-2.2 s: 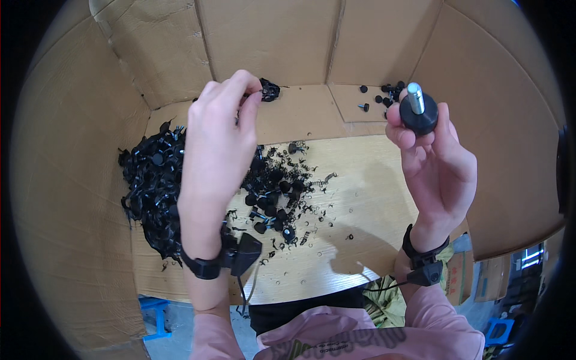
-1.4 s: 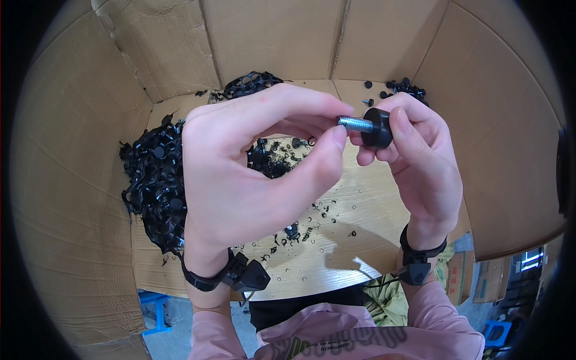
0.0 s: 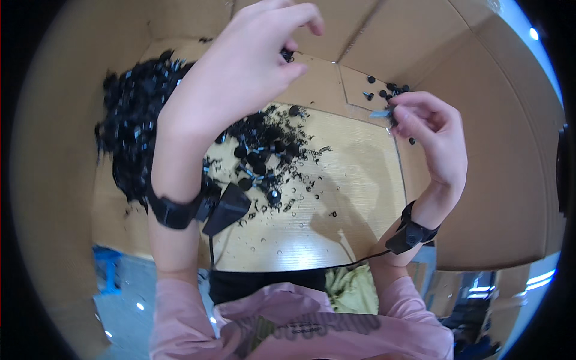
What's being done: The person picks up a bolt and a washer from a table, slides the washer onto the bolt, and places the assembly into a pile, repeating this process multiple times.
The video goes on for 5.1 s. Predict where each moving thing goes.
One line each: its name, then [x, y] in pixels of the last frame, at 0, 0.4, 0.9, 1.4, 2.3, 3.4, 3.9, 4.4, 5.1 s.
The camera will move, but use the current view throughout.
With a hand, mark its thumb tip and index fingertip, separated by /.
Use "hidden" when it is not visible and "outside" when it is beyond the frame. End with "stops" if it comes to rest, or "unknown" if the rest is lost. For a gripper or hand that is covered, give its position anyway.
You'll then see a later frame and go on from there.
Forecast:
bolt with black round head: hidden [288, 116] [312, 101] [407, 78] [482, 88] [436, 88] [433, 85] [438, 85] [439, 75]
left hand: [313, 59]/[328, 34] [288, 92]/[284, 69] [300, 93]/[293, 71] [372, 92]/[378, 69] [387, 68]/[395, 47] [375, 81]/[382, 70] [379, 79]/[380, 71] [379, 87]/[388, 63] [386, 66]/[375, 27]
right hand: [414, 104]/[408, 95] [324, 135]/[324, 120] [312, 102]/[311, 92] [402, 102]/[404, 55] [429, 124]/[447, 80] [400, 123]/[416, 91] [397, 119]/[412, 95] [408, 120]/[423, 83] [416, 99]/[423, 70]

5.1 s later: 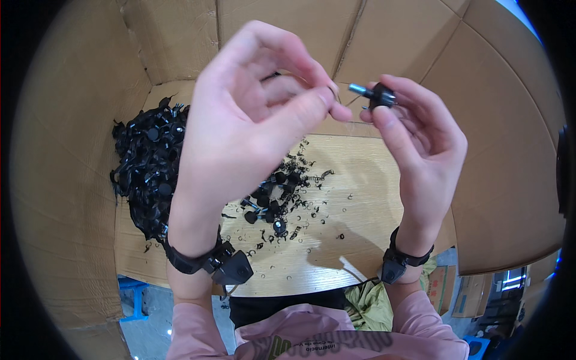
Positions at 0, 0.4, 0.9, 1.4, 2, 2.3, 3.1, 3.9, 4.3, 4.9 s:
bolt with black round head: [376, 95] [363, 126] [380, 102] [378, 103] [428, 99] [424, 88] [378, 115] [365, 133] [375, 102] [363, 109]
left hand: [327, 96]/[308, 55] [316, 113]/[333, 99] [339, 116]/[342, 106] [283, 74]/[281, 70] [158, 50]/[161, 45] [116, 45]/[127, 35] [352, 115]/[353, 94] [341, 90]/[341, 76] [356, 143]/[361, 132] [245, 105]/[256, 93]
right hand: [382, 116]/[386, 80] [375, 144]/[374, 103] [392, 120]/[400, 79] [386, 122]/[394, 86] [437, 109]/[437, 85] [430, 101]/[433, 78] [393, 132]/[395, 89] [377, 142]/[373, 108] [382, 119]/[386, 92] [332, 154]/[333, 135]

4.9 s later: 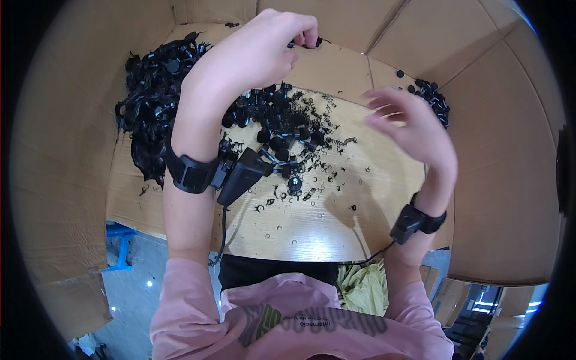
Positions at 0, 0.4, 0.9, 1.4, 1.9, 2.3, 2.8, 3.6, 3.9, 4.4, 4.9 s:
bolt with black round head: [315, 139] [316, 143] [397, 94] [453, 96] [445, 96] [445, 96] [438, 112] [447, 101] [442, 96] [449, 106] [469, 87]
left hand: [294, 47]/[307, 39] [324, 65]/[321, 53] [366, 101]/[369, 86] [406, 95]/[417, 74] [406, 97]/[414, 76] [394, 90]/[414, 71] [395, 71]/[418, 55] [406, 93]/[416, 82] [406, 97]/[413, 81] [405, 78]/[424, 53] [432, 93]/[437, 58]
right hand: [370, 120]/[373, 102] [317, 153]/[321, 137] [392, 115]/[402, 84] [421, 122]/[447, 79] [416, 124]/[437, 79] [420, 122]/[436, 77] [417, 141]/[434, 90] [419, 126]/[436, 80] [418, 126]/[437, 80] [434, 128]/[441, 89] [445, 107]/[460, 74]

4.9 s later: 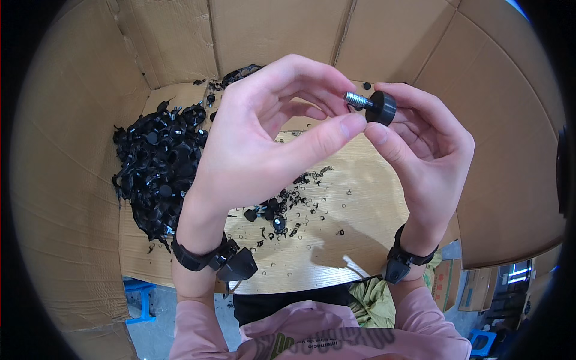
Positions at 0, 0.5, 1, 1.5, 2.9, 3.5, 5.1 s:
bolt with black round head: [374, 106] [372, 117] [421, 100] [368, 109] [372, 116] hidden hidden
bolt with black round head: hidden hidden [292, 176] [292, 176] [292, 176] [292, 176] [347, 110]
left hand: [343, 125]/[345, 84] [331, 107]/[325, 99] [141, 49]/[151, 51] [339, 123]/[342, 90] [315, 146]/[314, 140] [251, 129]/[248, 126] [314, 109]/[314, 96]
right hand: [371, 128]/[382, 85] [371, 138]/[382, 92] [418, 115]/[422, 88] [367, 132]/[383, 91] [385, 124]/[387, 100] [304, 171]/[306, 155] [346, 128]/[355, 103]

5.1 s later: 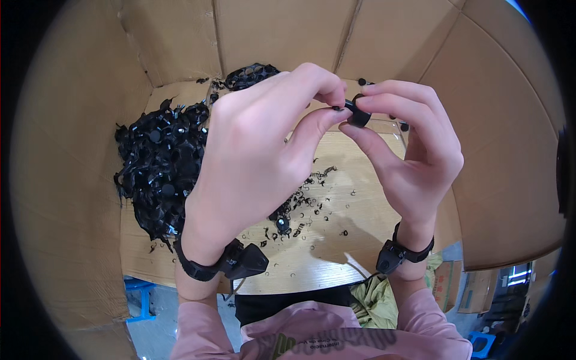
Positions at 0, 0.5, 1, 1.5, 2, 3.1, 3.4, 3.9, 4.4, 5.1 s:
bolt with black round head: [356, 110] [376, 99] [362, 124] [350, 122] [367, 104] [366, 114] [422, 98] [384, 103] [365, 129] [426, 72]
left hand: [325, 108]/[326, 95] [327, 100]/[329, 66] [338, 123]/[345, 110] [343, 134]/[341, 107] [329, 112]/[330, 85] [324, 108]/[330, 99] [204, 57]/[202, 53] [344, 113]/[348, 81] [347, 107]/[348, 88] [337, 129]/[337, 120]
right hand: [356, 128]/[367, 103] [390, 108]/[389, 78] [376, 114]/[364, 99] [368, 116]/[359, 97] [373, 115]/[371, 95] [379, 124]/[381, 99] [429, 105]/[432, 86] [401, 112]/[401, 85] [383, 136]/[382, 102] [418, 87]/[423, 71]

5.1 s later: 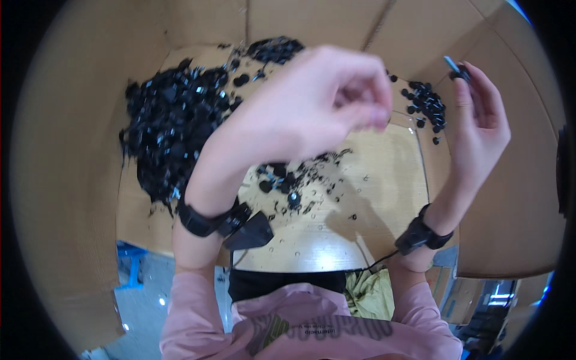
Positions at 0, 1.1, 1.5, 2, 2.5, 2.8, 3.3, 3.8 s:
bolt with black round head: hidden [315, 132] [368, 98] [397, 92] [399, 100] [403, 98] [394, 106] [406, 104]
left hand: [375, 105]/[375, 97] [317, 62]/[311, 60] [363, 90]/[360, 82] [378, 99]/[382, 76] [374, 75]/[381, 53] [376, 89]/[387, 73] [373, 102]/[379, 89] [380, 94]/[384, 71]
right hand: [450, 83]/[456, 69] [320, 138]/[315, 128] [367, 115]/[371, 84] [392, 119]/[410, 78] [402, 123]/[407, 79] [399, 122]/[412, 78] [391, 132]/[404, 86] [405, 133]/[415, 84]

